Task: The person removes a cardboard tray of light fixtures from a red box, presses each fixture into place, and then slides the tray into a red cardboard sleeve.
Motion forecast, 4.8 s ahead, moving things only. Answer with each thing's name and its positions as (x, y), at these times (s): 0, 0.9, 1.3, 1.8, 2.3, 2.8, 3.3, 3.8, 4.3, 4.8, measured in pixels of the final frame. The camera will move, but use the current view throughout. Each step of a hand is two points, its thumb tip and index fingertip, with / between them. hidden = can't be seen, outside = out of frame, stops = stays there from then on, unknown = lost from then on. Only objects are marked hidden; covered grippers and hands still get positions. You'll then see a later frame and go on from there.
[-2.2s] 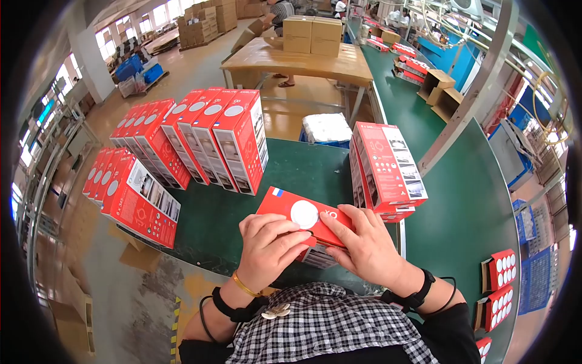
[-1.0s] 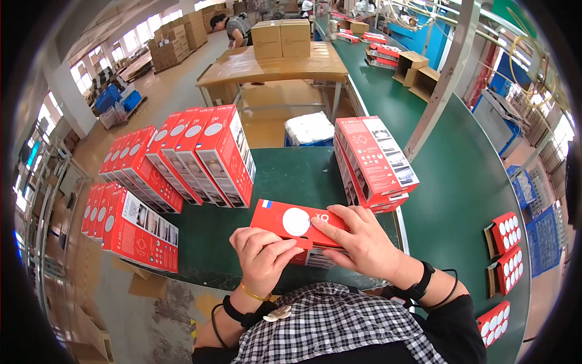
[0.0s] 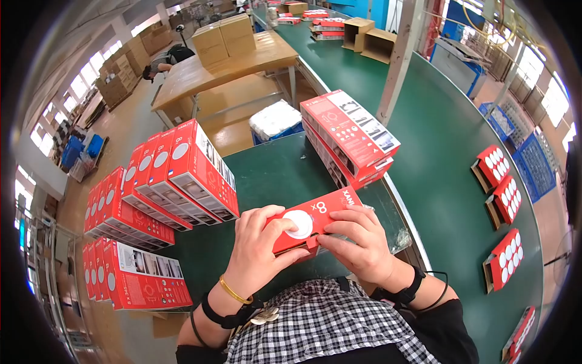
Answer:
red Xanlite box: (307, 223) (321, 224) (323, 225) (325, 224) (322, 217) (325, 216) (315, 215) (321, 222) (318, 218) (318, 224)
small metal blade tool: (368, 208) (368, 208) (368, 208) (368, 208) (368, 208) (368, 208) (368, 208) (366, 207) (363, 206) (333, 218)
left hand: (303, 253)/(292, 230) (301, 253)/(296, 232) (302, 252)/(297, 232) (308, 245)/(308, 229) (318, 239)/(319, 233) (307, 233)/(306, 223) (297, 227)/(300, 207) (303, 247)/(305, 219) (305, 244)/(299, 216) (309, 245)/(303, 219)
right hand: (330, 249)/(321, 239) (340, 256)/(331, 244) (336, 256)/(329, 245) (338, 257)/(333, 246) (340, 258)/(337, 250) (343, 256)/(338, 250) (334, 249)/(330, 241) (356, 218)/(357, 209) (369, 214)/(366, 215) (347, 218)/(347, 233)

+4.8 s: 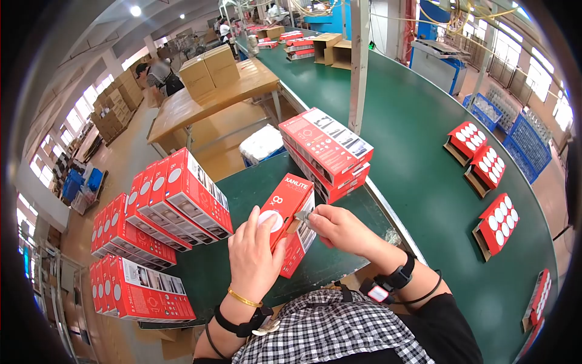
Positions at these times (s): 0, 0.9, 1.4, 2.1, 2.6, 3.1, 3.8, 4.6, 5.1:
red Xanlite box: (287, 221) (288, 220) (288, 221) (291, 222) (291, 223) (293, 223) (299, 224) (301, 217) (300, 217)
small metal blade tool: (303, 217) (301, 217) (301, 215) (301, 218) (301, 218) (300, 220) (308, 216) (353, 234) (353, 234)
left hand: (283, 241)/(272, 217) (280, 241)/(272, 217) (281, 241)/(274, 218) (281, 242)/(275, 218) (279, 241)/(274, 217) (282, 242)/(277, 218) (286, 239)/(278, 216) (286, 222)/(283, 219) (287, 225)/(283, 223)
right hand: (310, 213)/(315, 228) (308, 215)/(312, 230) (306, 216)/(309, 232) (304, 220)/(308, 235) (306, 220)/(310, 233) (303, 221)/(309, 234) (314, 224)/(316, 233) (313, 236)/(302, 225) (314, 234)/(300, 220)

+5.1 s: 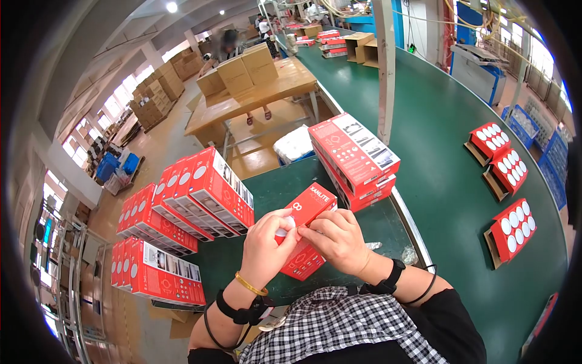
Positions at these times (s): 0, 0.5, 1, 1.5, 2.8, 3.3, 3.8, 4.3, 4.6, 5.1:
red Xanlite box: (305, 226) (304, 225) (305, 230) (306, 228) (345, 133) (353, 145) stops
red Xanlite box: (222, 189) (222, 189) (222, 189) (222, 189) (222, 189) (222, 189) (222, 189) (216, 191) (225, 187) (244, 210)
small metal blade tool: (373, 246) (373, 246) (373, 246) (373, 246) (373, 246) (373, 246) (373, 246) (357, 248) (359, 244) (338, 231)
left hand: (292, 232)/(288, 229) (293, 232)/(288, 228) (298, 238)/(287, 222) (299, 241)/(291, 236) (227, 168)/(224, 159) (321, 181)/(319, 175) (333, 165)/(324, 161) (197, 181)/(179, 175) (211, 192)/(201, 180) (235, 224)/(214, 210)
right hand: (316, 245)/(304, 229) (313, 241)/(307, 230) (309, 233)/(300, 204) (312, 234)/(301, 221) (387, 134)/(382, 137) (389, 133)/(391, 141) (396, 144)/(386, 150) (359, 249)/(355, 235) (363, 252)/(360, 237) (338, 235)/(339, 236)

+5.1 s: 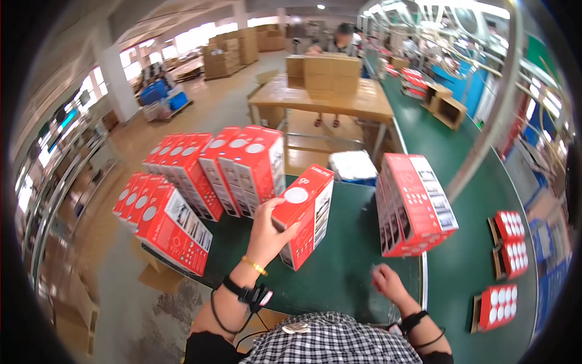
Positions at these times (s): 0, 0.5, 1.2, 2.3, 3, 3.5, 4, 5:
red Xanlite box: (305, 214) (326, 234) (333, 241) (338, 257) (336, 261) (331, 271) (349, 282) (300, 281)
small metal blade tool: (375, 270) (362, 252) (361, 243) (370, 255) (341, 258) (370, 246) (411, 271) (407, 305)
cardboard tray of light fixtures: hidden hidden hidden hidden hidden (342, 259) (381, 279) (348, 293)
left hand: (298, 227)/(283, 202) (319, 267)/(306, 237) (325, 279)/(320, 250) (323, 267)/(332, 256) (312, 270)/(311, 268) (319, 264)/(321, 262) (363, 274)/(366, 274) (343, 293)/(343, 291)
right hand: (373, 274)/(372, 275) (352, 257)/(359, 245) (356, 252)/(355, 235) (360, 260)/(359, 241) (336, 268)/(355, 250) (356, 258)/(361, 248) (397, 279)/(394, 262) (366, 284)/(366, 284)

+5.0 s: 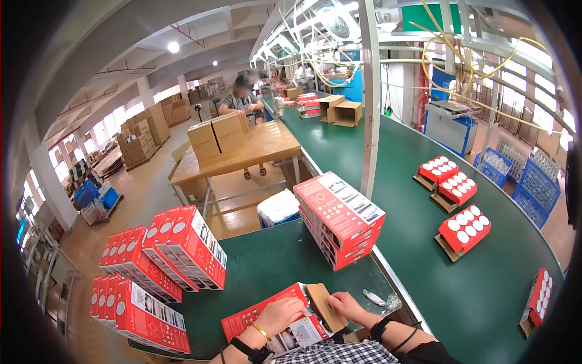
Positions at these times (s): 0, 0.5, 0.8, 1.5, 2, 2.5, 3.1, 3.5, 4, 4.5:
red Xanlite box: (271, 323) (268, 324) (270, 323) (275, 325) (275, 319) (278, 327) (271, 334) (273, 327) (245, 305) (254, 304)
cardboard tray of light fixtures: (313, 314) (309, 317) (310, 318) (318, 314) (323, 312) (331, 314) (337, 321) (342, 319) (358, 315) (357, 317)
white instruction leaflet: hidden hidden hidden hidden hidden hidden (338, 319) (347, 316) (367, 312) (366, 315)
left hand: (303, 315)/(302, 313) (298, 320)/(299, 318) (299, 320)/(299, 318) (302, 316)/(304, 315) (309, 313)/(311, 312) (312, 316)/(312, 316) (225, 308)/(231, 316) (220, 305)/(225, 307) (192, 324)/(185, 303) (320, 326)/(320, 320)
right hand: (327, 300)/(329, 300) (316, 308)/(312, 293) (305, 306)/(301, 291) (321, 315)/(318, 310) (351, 345)/(345, 341) (343, 308)/(348, 310) (374, 309)/(368, 311) (369, 305)/(373, 309) (392, 304)/(394, 305) (391, 302)/(392, 306)

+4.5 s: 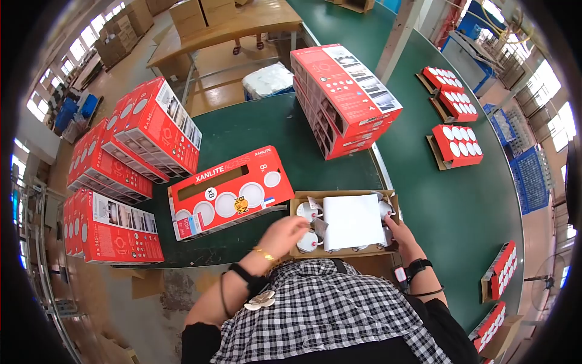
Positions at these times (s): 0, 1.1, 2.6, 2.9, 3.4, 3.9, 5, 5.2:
cardboard tray of light fixtures: (344, 223) (349, 221) (260, 205) (255, 204) stops
white instruction leaflet: (353, 221) (153, 201) (175, 212) stops
left hand: (306, 231)/(306, 223) (145, 221)/(142, 218) (211, 222)/(203, 208) (201, 207)/(197, 191) (212, 198)/(215, 194) (212, 197)/(214, 193) (217, 229)/(218, 223) (219, 228)/(220, 224)
right hand: (385, 215)/(383, 219) (389, 214)/(390, 213) (310, 186)/(314, 184) (250, 205)/(243, 194) (227, 208)/(222, 190) (228, 208)/(222, 190) (240, 236)/(230, 219) (243, 235)/(232, 218)

